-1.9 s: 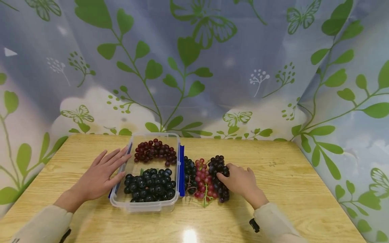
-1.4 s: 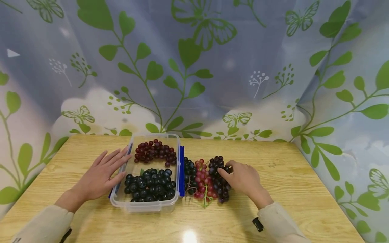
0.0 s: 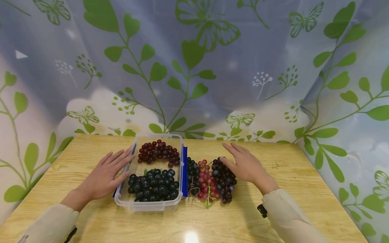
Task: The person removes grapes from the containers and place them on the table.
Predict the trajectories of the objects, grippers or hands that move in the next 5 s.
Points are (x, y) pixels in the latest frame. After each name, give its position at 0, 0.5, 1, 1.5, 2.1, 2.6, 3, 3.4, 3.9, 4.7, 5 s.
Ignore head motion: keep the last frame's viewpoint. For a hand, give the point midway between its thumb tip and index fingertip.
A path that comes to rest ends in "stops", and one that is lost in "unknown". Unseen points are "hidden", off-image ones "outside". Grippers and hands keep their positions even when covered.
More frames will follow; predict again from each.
dark red grape bunch: (159, 153) (159, 153) (159, 153) (159, 153) (159, 153) (150, 151) (150, 150) (148, 151) stops

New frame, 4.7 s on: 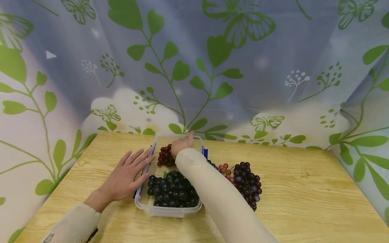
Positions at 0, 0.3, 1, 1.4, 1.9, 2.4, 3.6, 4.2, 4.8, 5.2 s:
dark red grape bunch: (167, 156) (167, 157) (179, 150) (185, 142) (201, 132) (242, 126) (292, 192) (272, 193) (274, 193) (276, 197)
right hand: (181, 156) (181, 159) (181, 145) (187, 137) (202, 126) (236, 122) (281, 182) (266, 184) (261, 177) (264, 176)

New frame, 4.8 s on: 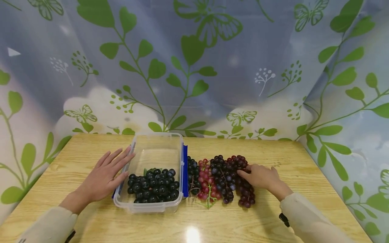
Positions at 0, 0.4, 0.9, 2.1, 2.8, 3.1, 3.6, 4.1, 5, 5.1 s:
right hand: (238, 168) (240, 168) (244, 168) (237, 146) unknown

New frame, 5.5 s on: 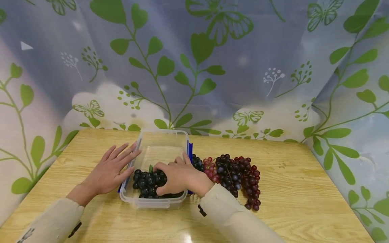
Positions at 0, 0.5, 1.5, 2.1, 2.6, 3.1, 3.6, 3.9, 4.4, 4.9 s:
large green-black grape bunch: (156, 184) (157, 184) (157, 183) (158, 179) (159, 172) (160, 162) (174, 150) (189, 142) (229, 130) (263, 133)
right hand: (156, 177) (156, 180) (155, 177) (157, 168) (160, 156) (163, 147) (176, 134) (191, 127) (232, 115) (267, 118)

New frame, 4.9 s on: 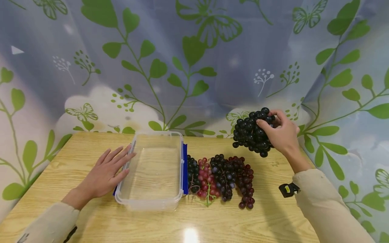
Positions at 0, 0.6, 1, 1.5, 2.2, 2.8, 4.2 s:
large green-black grape bunch: (255, 132) (267, 152) (268, 163) (270, 174) (269, 178) stops
right hand: (259, 118) (268, 137) (267, 149) (271, 161) (266, 169) (262, 170) (268, 167)

